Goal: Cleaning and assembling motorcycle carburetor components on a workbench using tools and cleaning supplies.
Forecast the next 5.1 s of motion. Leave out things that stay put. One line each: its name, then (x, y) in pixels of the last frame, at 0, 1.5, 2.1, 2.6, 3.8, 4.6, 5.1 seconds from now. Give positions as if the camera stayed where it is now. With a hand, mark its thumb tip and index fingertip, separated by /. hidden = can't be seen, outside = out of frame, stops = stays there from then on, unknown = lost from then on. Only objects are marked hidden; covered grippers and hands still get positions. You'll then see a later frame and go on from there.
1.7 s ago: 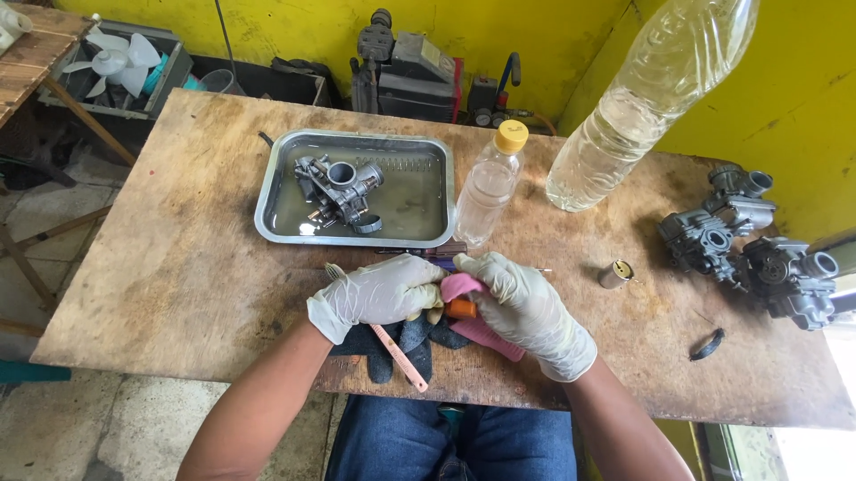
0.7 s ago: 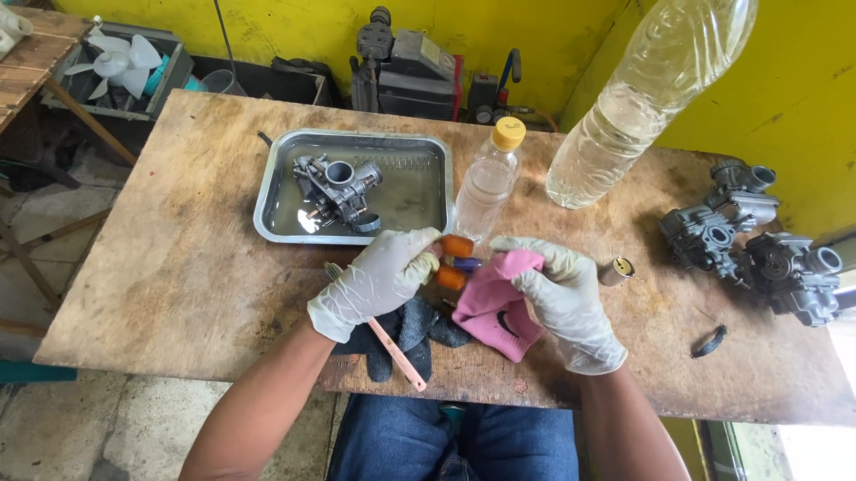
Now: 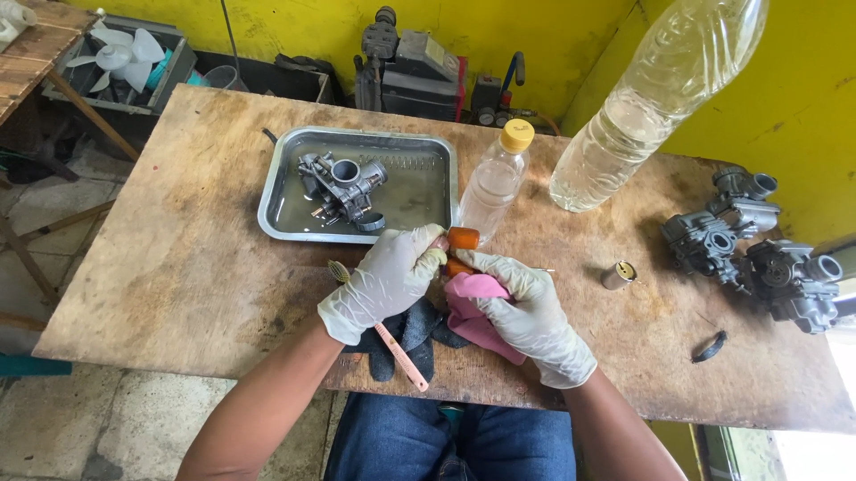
orange carburetor float: (459, 251) (462, 252) (461, 269) (468, 269) (451, 233) (461, 241) (463, 231)
pink sock cloth: (479, 313) (499, 305) (486, 313) (491, 317) (495, 316) (489, 303) (479, 302)
left hand: (442, 248)/(445, 252) (450, 243)/(465, 247) (461, 261)/(482, 235) (463, 270)/(477, 247) (439, 241)/(444, 228) (466, 265)/(465, 232) (468, 264)/(460, 228)
right hand: (461, 289)/(456, 254) (505, 259)/(508, 243) (466, 272)/(481, 260) (473, 273)/(474, 274) (480, 291)/(485, 279) (487, 258)/(492, 245) (470, 257)/(475, 248)

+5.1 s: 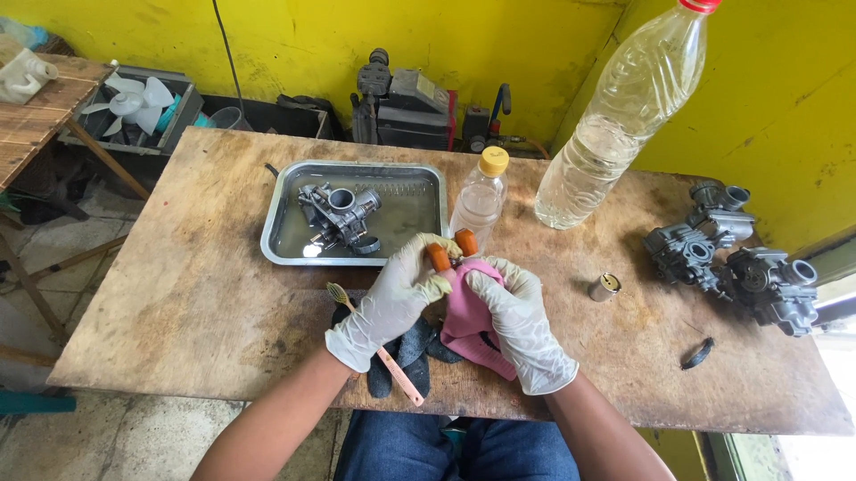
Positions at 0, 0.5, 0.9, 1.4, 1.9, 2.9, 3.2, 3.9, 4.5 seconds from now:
orange carburetor float: (452, 250) (466, 265) (425, 230) (463, 259) (548, 294) (579, 303) stops
pink sock cloth: (472, 317) (470, 326) (459, 329) (474, 334) stops
left hand: (458, 279)/(449, 247) (468, 293)/(461, 263) (446, 256)/(434, 231) (469, 292)/(460, 255) (423, 249)/(434, 212) (349, 254)/(365, 215) (234, 313)/(258, 254) (224, 456)/(231, 401) (212, 454)/(214, 413)
right hand: (460, 273)/(464, 265) (459, 274)/(462, 261) (446, 316)/(435, 293) (458, 276)/(472, 278) (542, 318)/(551, 334) (558, 339)/(580, 309) (563, 339)/(576, 322) (576, 334)/(607, 312) (568, 318)/(578, 312)

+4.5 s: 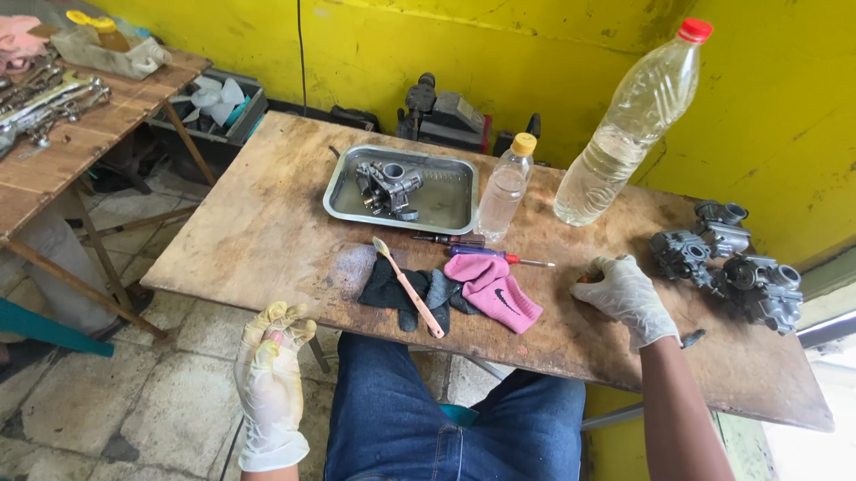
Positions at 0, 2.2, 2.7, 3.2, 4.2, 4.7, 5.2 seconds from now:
left hand: (276, 338)/(279, 311) (355, 350)/(365, 330) (363, 361)/(381, 326) outside/(512, 405) (396, 100)/(407, 105) (366, 149)/(369, 144) (360, 158)/(364, 156)

